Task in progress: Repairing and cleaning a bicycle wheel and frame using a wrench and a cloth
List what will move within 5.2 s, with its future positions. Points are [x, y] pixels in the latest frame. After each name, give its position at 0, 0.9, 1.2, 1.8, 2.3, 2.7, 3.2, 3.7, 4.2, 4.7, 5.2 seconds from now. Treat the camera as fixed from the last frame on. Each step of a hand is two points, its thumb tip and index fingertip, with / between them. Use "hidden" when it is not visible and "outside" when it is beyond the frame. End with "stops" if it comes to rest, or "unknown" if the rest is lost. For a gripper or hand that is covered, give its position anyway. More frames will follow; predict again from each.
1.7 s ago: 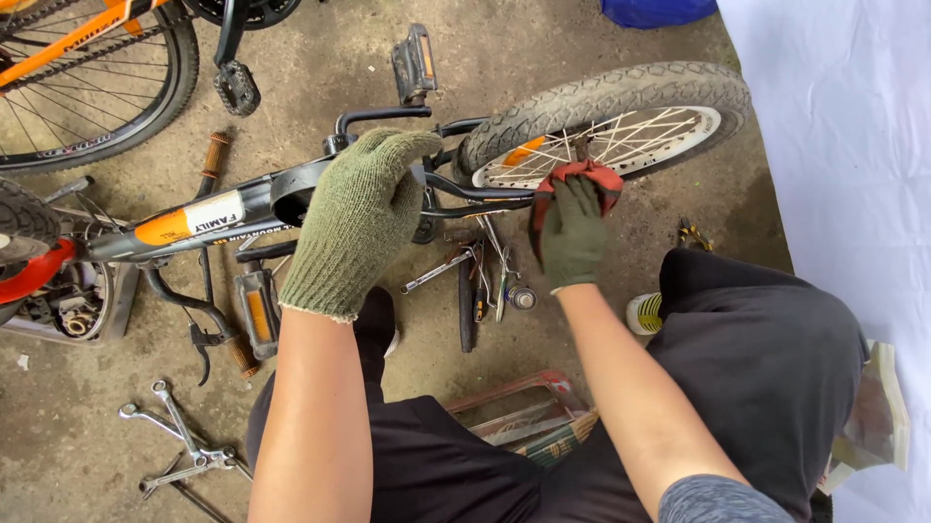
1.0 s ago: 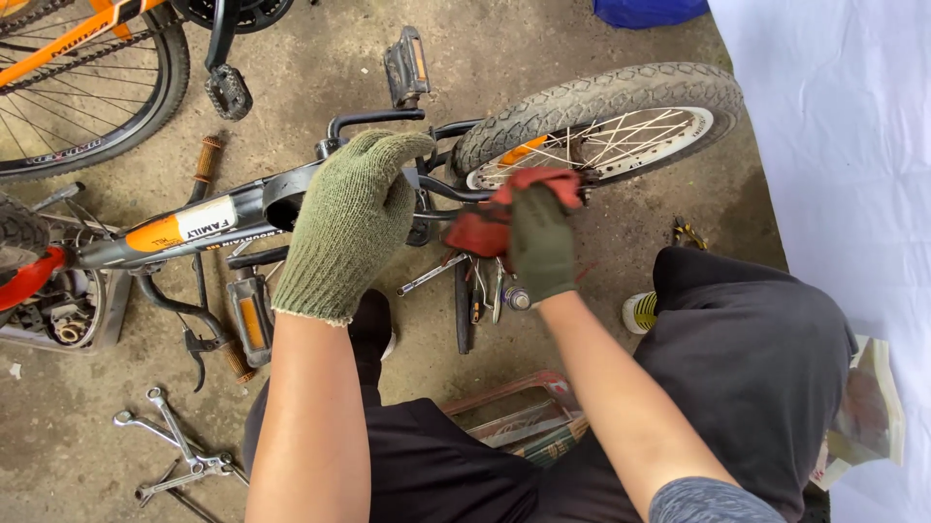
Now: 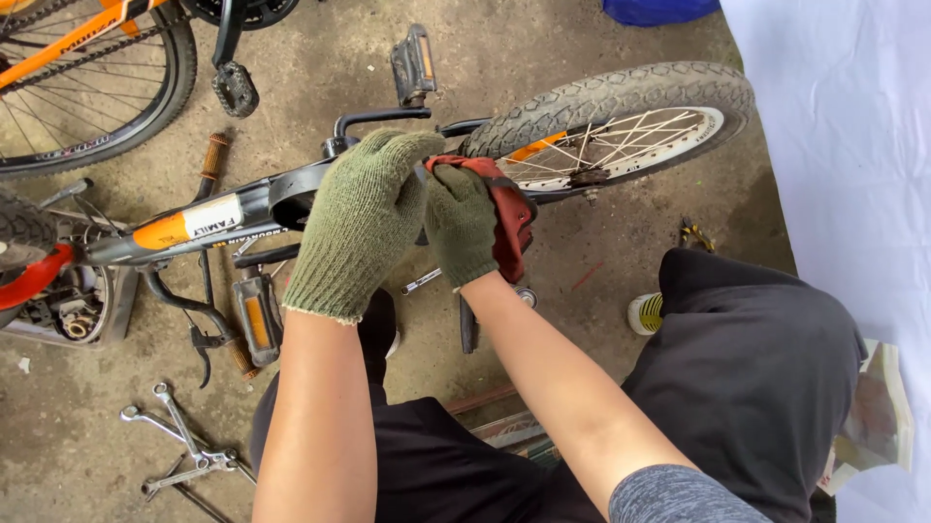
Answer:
red cloth: [498, 206] [564, 200] [498, 207] [591, 200] [473, 205] [554, 210] [537, 206] [488, 201] [599, 203] [504, 193] [565, 205]
left hand: [417, 173]/[435, 145] [414, 180]/[443, 149] [417, 179]/[438, 152] [413, 179]/[446, 151] [411, 183]/[435, 153] [412, 185]/[443, 151] [384, 174]/[418, 136] [392, 172]/[427, 137] [399, 170]/[429, 137] [398, 161]/[425, 136] [403, 169]/[430, 144]
right hand: [415, 187]/[436, 162] [492, 209]/[498, 191] [423, 196]/[422, 178] [553, 211]/[559, 190] [424, 211]/[417, 184] [546, 206]/[547, 185] [466, 209]/[467, 188] [458, 211]/[447, 190] [543, 211]/[546, 189] [426, 207]/[421, 187] [557, 210]/[554, 193]

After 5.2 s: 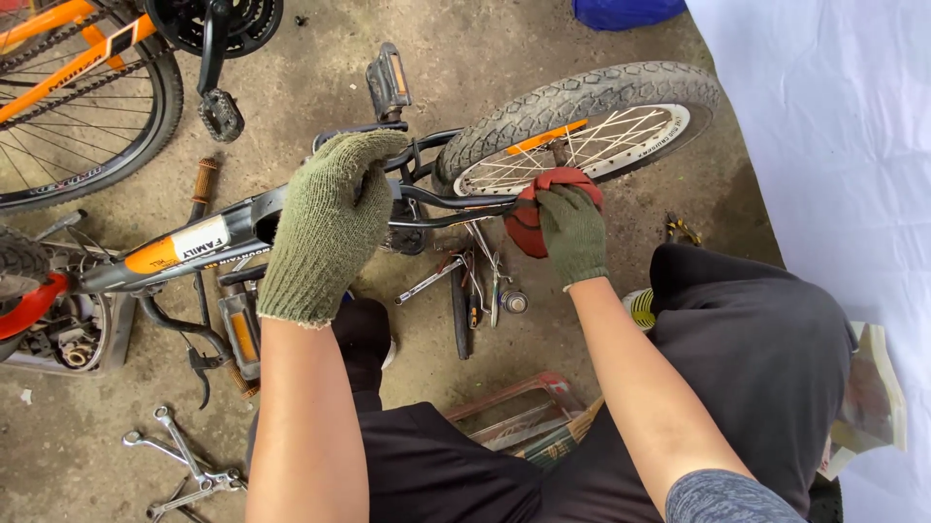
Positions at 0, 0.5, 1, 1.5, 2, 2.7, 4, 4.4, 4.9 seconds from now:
red cloth: [550, 203] [484, 212] [486, 215] [559, 216] [544, 226] [554, 228] [598, 234] [583, 280] [583, 280]
left hand: [379, 172]/[404, 147] [382, 168]/[403, 143] [383, 175]/[408, 145] [385, 174]/[411, 145] [386, 173]/[414, 143] [395, 177]/[425, 148] [335, 202]/[358, 156] [241, 285]/[204, 242] [282, 279]/[227, 260]
right hand: [542, 209]/[538, 192] [419, 197]/[417, 182] [482, 218]/[477, 196] [600, 196]/[617, 182] [579, 173]/[592, 177] [601, 185]/[608, 185] [604, 230]/[620, 219] [622, 237]/[634, 209] [545, 301]/[542, 268]

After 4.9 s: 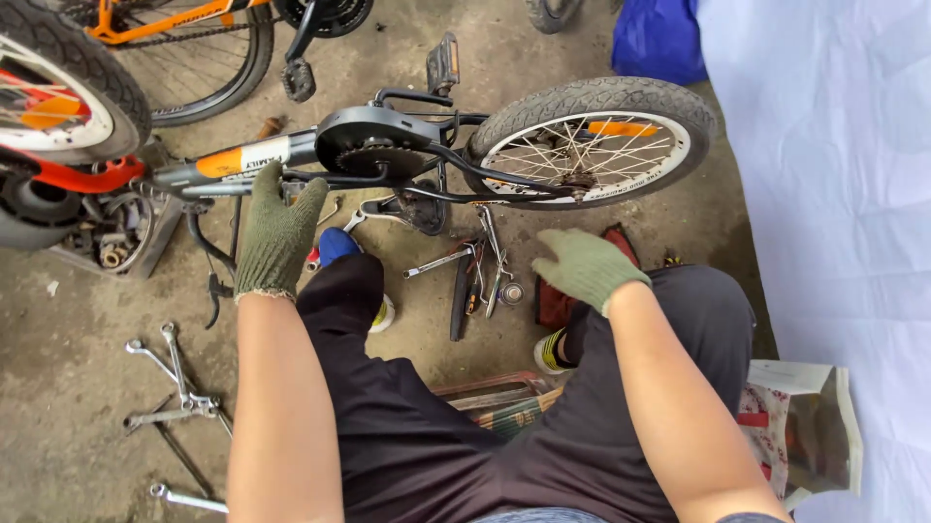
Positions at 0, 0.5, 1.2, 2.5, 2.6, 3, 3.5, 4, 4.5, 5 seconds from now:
bicycle pedal and crank with orange reflector: [300, 182] [300, 182] [310, 213] [293, 200] [290, 202] [297, 194] [322, 183] [342, 181] stops
left hand: [323, 175]/[278, 155] [318, 184]/[301, 137] [319, 201]/[317, 158] [286, 159]/[286, 130] [287, 164]/[276, 128] [295, 177]/[280, 143] [307, 144]/[307, 125] [333, 121]/[331, 123] [334, 132]/[337, 115] [324, 136]/[329, 109]
right hand: [534, 255]/[537, 233] [487, 230]/[493, 212] [393, 184]/[390, 186] [396, 255]/[406, 247] [418, 267]/[431, 262] [472, 262]/[486, 248] [511, 228]/[525, 213] [517, 236]/[527, 222] [500, 231]/[508, 217] [512, 233]/[520, 226]

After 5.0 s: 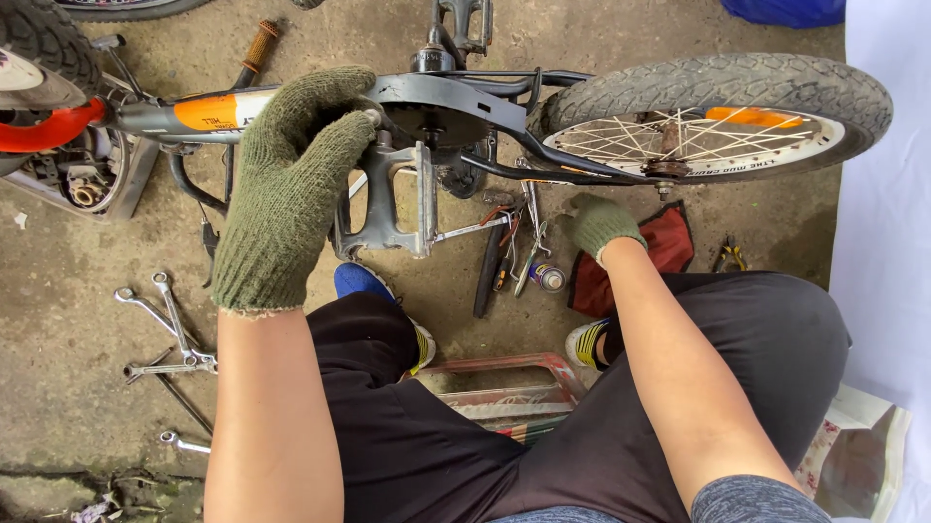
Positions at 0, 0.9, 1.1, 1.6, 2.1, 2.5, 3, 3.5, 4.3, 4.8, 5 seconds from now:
bicycle pedal and crank with orange reflector: [387, 200] [379, 224] [379, 220] [358, 210] [336, 187] stops
left hand: [362, 128]/[370, 85] [369, 146]/[381, 118] [372, 143]/[381, 110] [323, 183]/[303, 117] [239, 296]/[196, 246] [190, 417]/[142, 380] [105, 490]/[54, 475] outside [131, 474]/[107, 465] [165, 411]/[148, 398] [173, 403]/[158, 386]
right hand: [563, 219]/[572, 210] [551, 262]/[548, 242] [552, 248]/[551, 239] [440, 248]/[420, 202] [366, 236]/[377, 203] [286, 280]/[275, 236] [75, 335]/[41, 308] [88, 366]/[66, 338] [116, 343]/[109, 331] [122, 370]/[116, 346] [122, 366]/[116, 343]

